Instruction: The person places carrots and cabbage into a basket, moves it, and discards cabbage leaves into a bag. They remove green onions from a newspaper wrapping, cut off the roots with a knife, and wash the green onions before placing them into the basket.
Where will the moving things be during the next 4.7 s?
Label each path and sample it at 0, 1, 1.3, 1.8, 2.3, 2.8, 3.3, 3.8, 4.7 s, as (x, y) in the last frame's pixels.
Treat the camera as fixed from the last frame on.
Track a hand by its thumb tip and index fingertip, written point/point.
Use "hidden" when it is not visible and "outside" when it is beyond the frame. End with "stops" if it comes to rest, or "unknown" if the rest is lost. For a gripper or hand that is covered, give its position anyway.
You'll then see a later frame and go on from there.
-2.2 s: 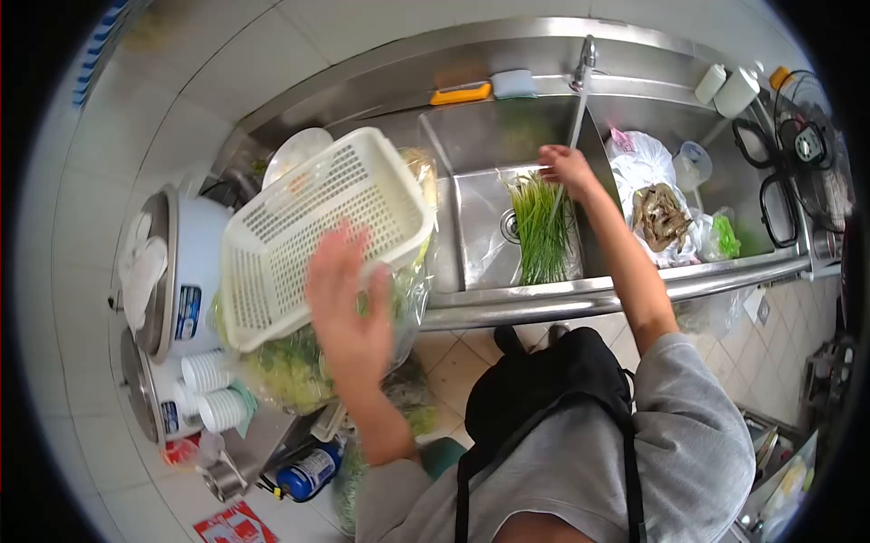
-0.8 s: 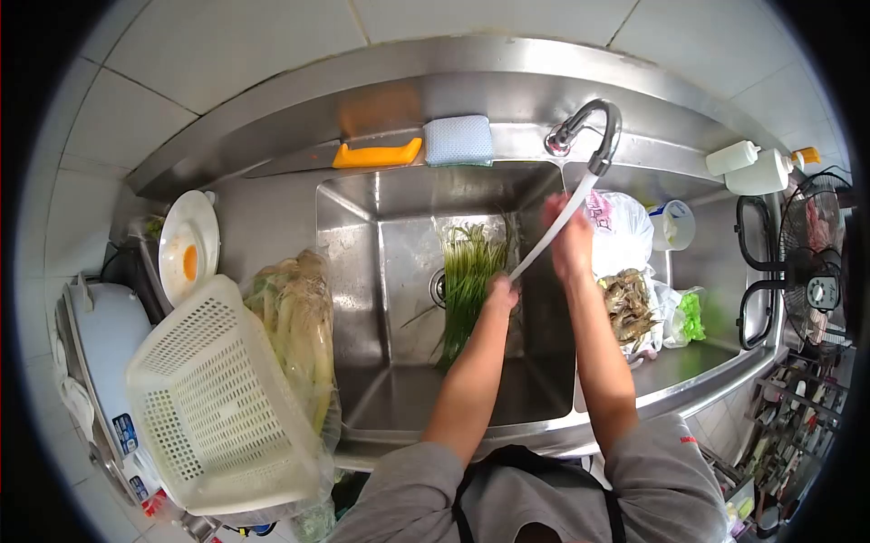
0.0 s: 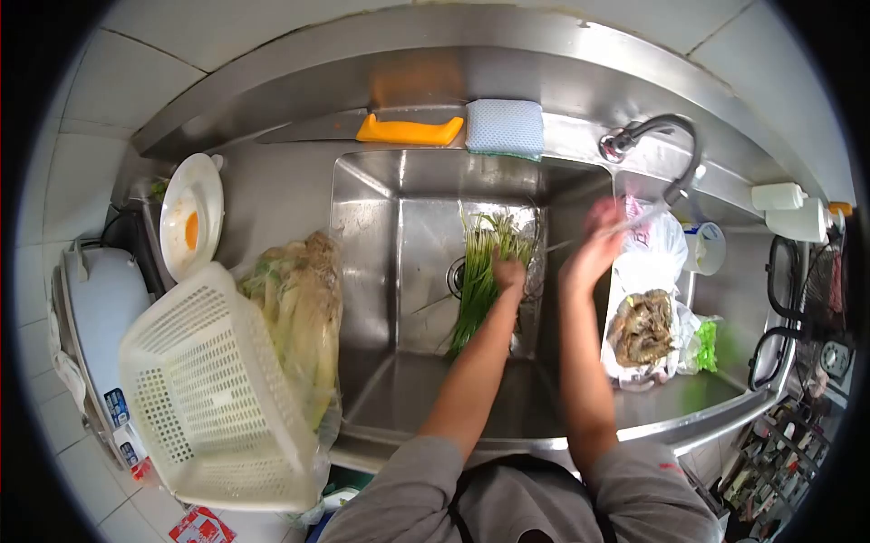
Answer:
bunch of green onions: (506, 265) (520, 291) (550, 296) (556, 298) (556, 298) (563, 287) (523, 280) (525, 288) (557, 296)
left hand: (507, 254)/(499, 246) (542, 250)/(543, 244) (581, 224)/(580, 218) (606, 218)/(596, 214) (580, 207)/(578, 223) (625, 228)/(614, 232) (543, 238)/(535, 234) (555, 234)/(553, 236) (590, 221)/(588, 213)
right hand: (606, 213)/(606, 200) (554, 242)/(539, 235) (594, 226)/(572, 213) (609, 216)/(578, 206) (591, 238)/(567, 218) (570, 263)/(561, 267) (527, 266)/(542, 262) (552, 248)/(546, 237) (604, 224)/(588, 210)

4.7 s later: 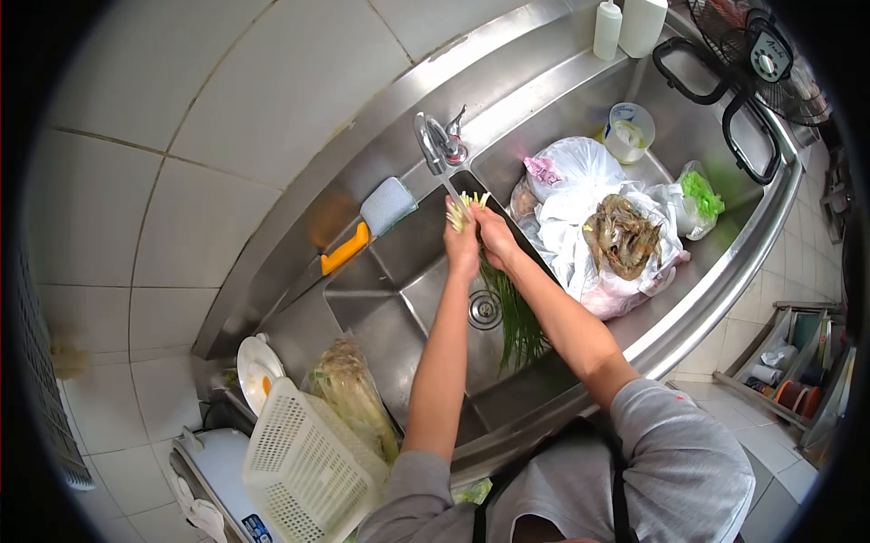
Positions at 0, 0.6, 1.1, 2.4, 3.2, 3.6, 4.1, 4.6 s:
bunch of green onions: (492, 274) (484, 260) (474, 250) (476, 225) (308, 353) (317, 415) stops
left hand: (467, 213)/(469, 207) (472, 195)/(469, 194) (451, 208)/(452, 209) (481, 235)/(471, 234) (474, 321)/(466, 314) (463, 334)/(453, 324) (486, 327)/(483, 324) (475, 302)/(473, 299)
right hand: (473, 206)/(461, 207) (477, 203)/(473, 185) (476, 245)/(470, 233) (435, 198)/(434, 200) (277, 490)/(252, 474) (263, 439)/(249, 416) (491, 270)/(508, 267) (504, 265)/(516, 248)

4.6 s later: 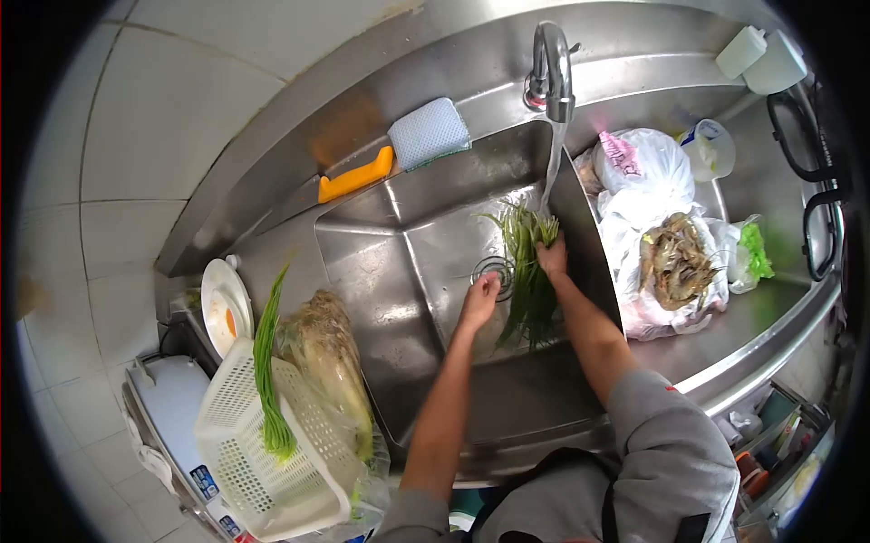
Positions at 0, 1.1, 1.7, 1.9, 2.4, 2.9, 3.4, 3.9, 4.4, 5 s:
bunch of green onions: (544, 265) (538, 255) (533, 262) (531, 253) (526, 243) (534, 223) (511, 209) (262, 347) (258, 393) (258, 393)
bunch of green onions: hidden hidden hidden hidden hidden (538, 293) (538, 293) (538, 293) (538, 293) (524, 257)
left hand: (499, 278)/(495, 272) (537, 177)/(547, 164) (512, 170)/(543, 173) (551, 182)/(554, 175) (566, 170)/(534, 157) (481, 204)/(482, 193) (532, 232)/(512, 209) (497, 295)/(484, 270) (498, 304)/(485, 290) (482, 324)/(473, 317)
right hand: (538, 240)/(555, 226) (555, 164)/(537, 153) (548, 207)/(556, 176) (548, 194)/(543, 170) (520, 206)/(521, 164) (523, 170)/(513, 154) (448, 206)/(446, 163) (238, 486)/(206, 460) (315, 396)/(303, 372) (522, 247)/(544, 237)

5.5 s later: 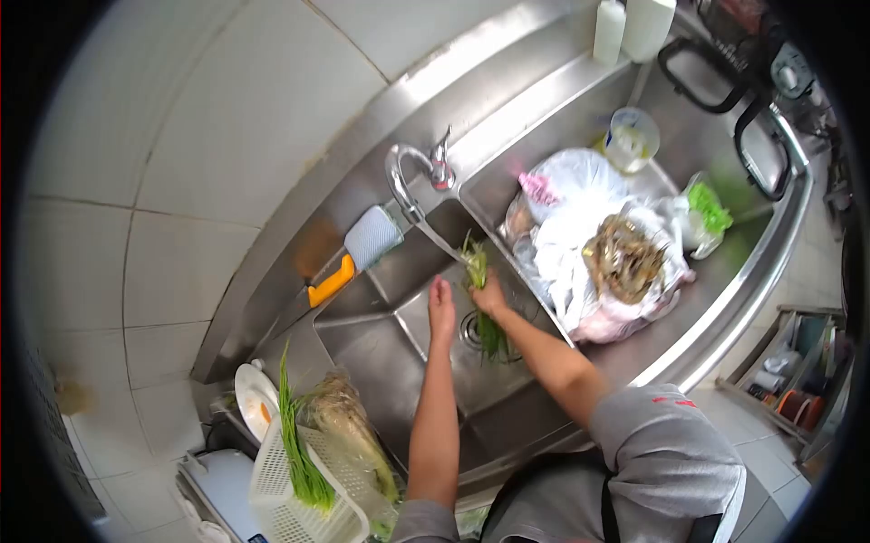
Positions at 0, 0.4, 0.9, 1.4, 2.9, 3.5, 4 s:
bunch of green onions: (483, 299) (488, 305) (478, 309) (473, 304) (467, 323) (458, 282) (415, 325)
left hand: (443, 283)/(440, 278) (448, 232)/(464, 226) (435, 234)/(447, 220) (402, 240)/(432, 217) (458, 274)/(462, 275) (457, 227)/(455, 221) (382, 283)/(377, 264)
right hand: (470, 288)/(482, 268) (461, 229)/(451, 228) (452, 215)/(427, 227) (457, 231)/(450, 232) (438, 210)/(451, 217) (441, 246)/(447, 194) (396, 306)/(380, 267)

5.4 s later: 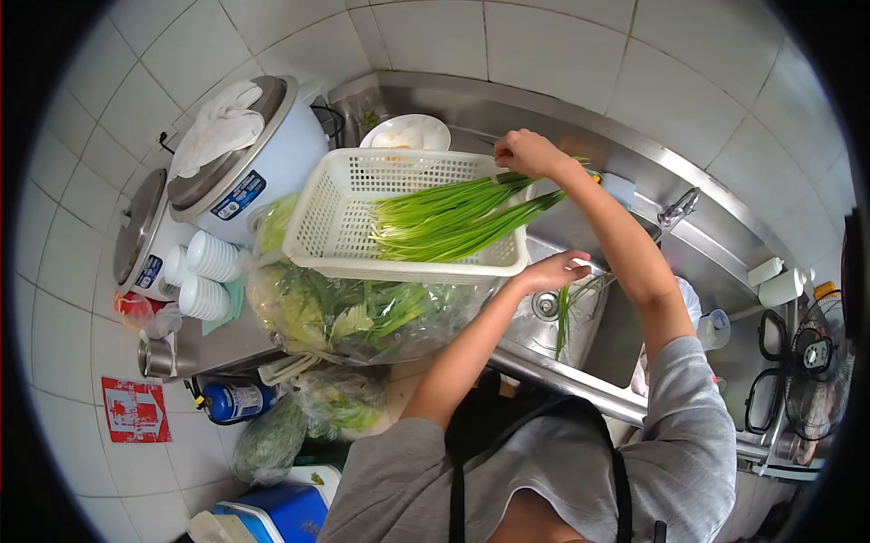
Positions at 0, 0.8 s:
bunch of green onions: (462, 197) (489, 186)
left hand: (589, 271)/(586, 260) (481, 181)/(476, 181)
right hand: (503, 166)/(500, 163) (519, 153)/(518, 152)

